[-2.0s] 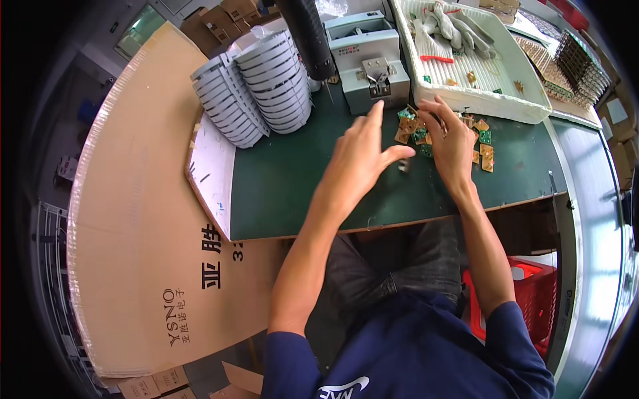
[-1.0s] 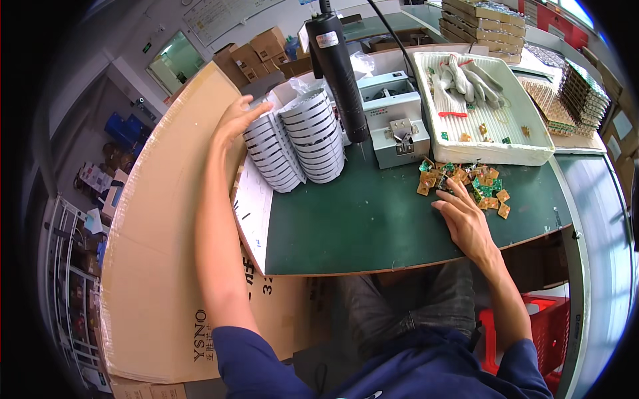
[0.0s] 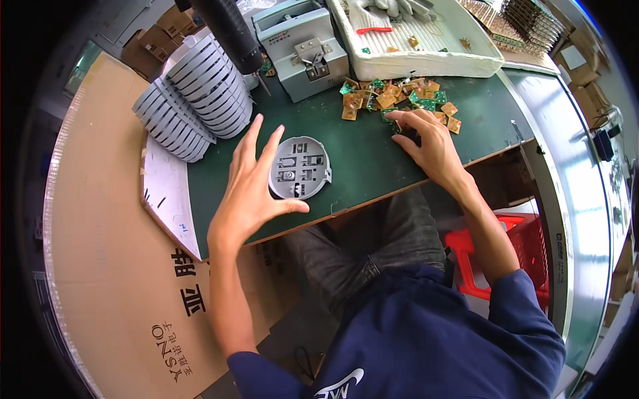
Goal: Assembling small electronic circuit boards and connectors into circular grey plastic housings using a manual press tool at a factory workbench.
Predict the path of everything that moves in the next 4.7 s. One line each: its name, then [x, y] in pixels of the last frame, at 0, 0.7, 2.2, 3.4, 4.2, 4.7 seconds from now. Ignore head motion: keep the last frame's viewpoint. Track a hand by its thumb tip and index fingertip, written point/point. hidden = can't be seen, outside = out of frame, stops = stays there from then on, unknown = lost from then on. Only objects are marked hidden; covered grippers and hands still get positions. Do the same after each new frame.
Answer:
round grey plastic housing: [299, 168] [263, 176] [307, 162] [314, 166] stops
small green and tan circuit board: [396, 125] [389, 130] [350, 153] [304, 147] stops
black electric screwdriver: [228, 27] [228, 27] [228, 27] [228, 27] [244, 32] [308, 10]
left hand: [305, 208]/[279, 128] [214, 182]/[263, 139] [339, 168]/[338, 156] [343, 182]/[293, 150] [339, 186]/[295, 152] [338, 188]/[296, 152]
right hand: [398, 138]/[391, 116] [393, 139]/[383, 118] [356, 158]/[336, 141] [316, 149]/[301, 137] [192, 2]/[204, 11] outside

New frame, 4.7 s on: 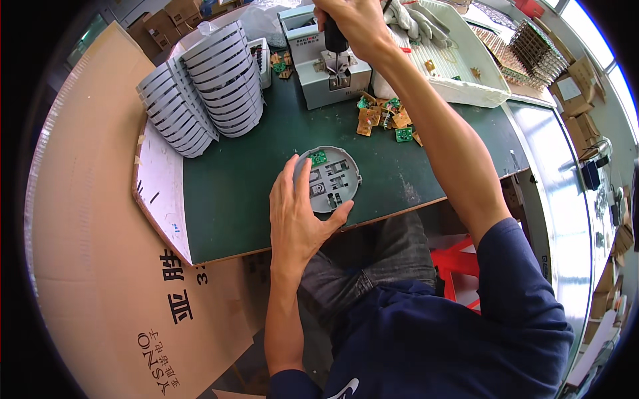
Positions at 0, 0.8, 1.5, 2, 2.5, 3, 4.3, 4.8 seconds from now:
round grey plastic housing: [326, 179] [328, 177] [328, 176] [325, 179] [325, 179] [479, 155] [558, 243] [558, 243]
round grey plastic housing: hidden hidden hidden hidden hidden [172, 35] [309, 191] [262, 197]
black electric screwdriver: [335, 18] [308, 81] [293, 85] [306, 37] [269, 43] stops
left hand: [344, 202]/[305, 161] [346, 199]/[306, 158] [348, 199]/[303, 161] [193, 66]/[162, 47] [246, 32]/[233, 35] [198, 48]/[168, 12] [316, 209]/[300, 166] [212, 193]/[271, 158]
right hand: outside [271, 76]/[270, 64] [256, 95]/[275, 83] [266, 65]/[272, 44] [333, 227]/[316, 178] [484, 169]/[486, 156] [365, 129]/[363, 117] [368, 155]/[361, 151]

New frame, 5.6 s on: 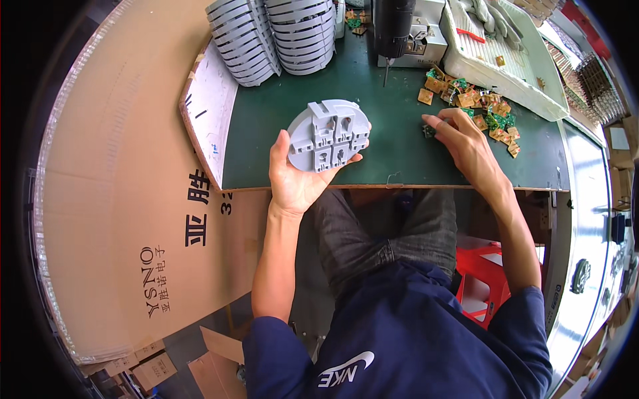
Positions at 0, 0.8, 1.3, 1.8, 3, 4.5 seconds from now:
round grey plastic housing: [329, 136] [394, 131] [394, 131] [394, 131] [385, 137] [388, 139]
small green and tan circuit board: [428, 130] [433, 127] [420, 134] [427, 135] [382, 110] [381, 117]
black electric screwdriver: [394, 24] [394, 24] [394, 24] [394, 24] [394, 24] outside
left hand: [277, 125]/[335, 107] [416, 133]/[414, 118] [407, 137]/[408, 127] [407, 148]/[420, 138] [404, 164]/[362, 107] [405, 168]/[366, 118]
right hand: [440, 138]/[428, 117] [434, 140]/[423, 115] [425, 145]/[411, 119] [438, 137]/[418, 114] [391, 118]/[379, 99] outside

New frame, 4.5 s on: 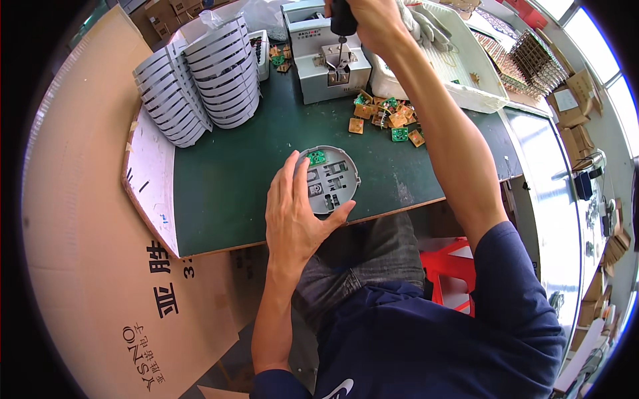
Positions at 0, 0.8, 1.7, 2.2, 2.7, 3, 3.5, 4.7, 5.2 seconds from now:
round grey plastic housing: [326, 180] [327, 180] [327, 178] [329, 178] [327, 178] [327, 178] [327, 187] [563, 235] [563, 235]
round grey plastic housing: hidden hidden hidden hidden hidden hidden outside [266, 162] [311, 171]
black electric screwdriver: [343, 12] [313, 64] [319, 82] [311, 87] [321, 34] outside [265, 22] stops
left hand: [350, 202]/[302, 160] [350, 200]/[304, 159] [353, 200]/[304, 159] [354, 201]/[304, 158] [321, 168]/[277, 127] [238, 37]/[202, 31] [224, 5]/outside [200, 151]/[281, 125] [330, 190]/[304, 138]
right hand: outside [291, 8]/[273, 12] [281, 60]/[279, 50] [266, 90]/[284, 90] [277, 46]/[281, 28] [279, 20]/[291, 17] [346, 231]/[330, 202] [410, 146]/[397, 125] [357, 138]/[355, 114]

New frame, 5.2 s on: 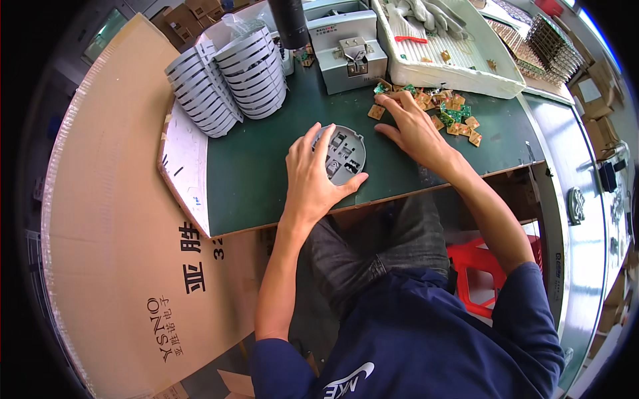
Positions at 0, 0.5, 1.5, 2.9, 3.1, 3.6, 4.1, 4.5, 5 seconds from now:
round grey plastic housing: [337, 155] [335, 152] [346, 146] stops
small green and tan circuit board: [376, 112] [379, 120] [387, 133] [391, 142] [389, 143] [340, 129] stops
left hand: [356, 174]/[330, 125] [352, 182]/[306, 126] [380, 141]/[371, 136] [375, 156]/[373, 144] [375, 156]/[371, 146] [378, 168]/[326, 126] [375, 166]/[332, 131] stops
right hand: [381, 125]/[377, 102] [375, 125]/[372, 114] [385, 147]/[382, 119] [389, 157]/[374, 134] [386, 158]/[372, 134] [354, 132]/[342, 117] [353, 131]/[339, 117] [355, 134]/[345, 121] outside

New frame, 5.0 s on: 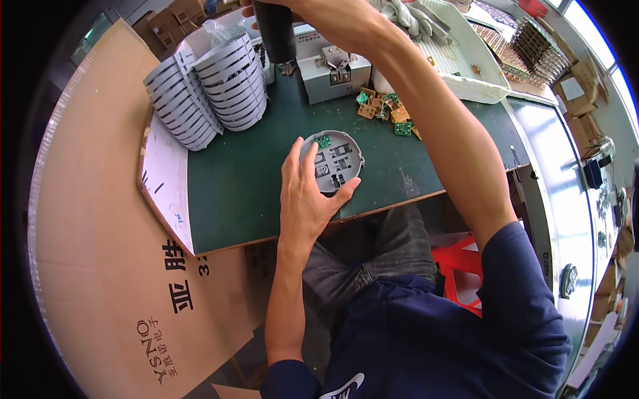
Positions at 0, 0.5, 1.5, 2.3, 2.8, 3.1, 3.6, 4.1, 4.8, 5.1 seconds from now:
round grey plastic housing: [330, 161] [331, 162] hidden [328, 160] [322, 166] [322, 166] [548, 156] [560, 202] [560, 219] [560, 219]
round grey plastic housing: hidden hidden hidden hidden hidden [220, 42] [248, 95] [320, 158] [291, 179] [283, 184]
black electric screwdriver: [276, 27] [341, 9] [318, 63] [301, 59] [313, 26] [264, 12] stops
right hand: outside outside [282, 62]/[297, 60] [267, 82]/[266, 58] [286, 71]/[297, 40] [334, 218]/[319, 175] [561, 165]/[559, 156] [570, 199]/[578, 198] [405, 134]/[400, 115] [409, 131]/[401, 113]

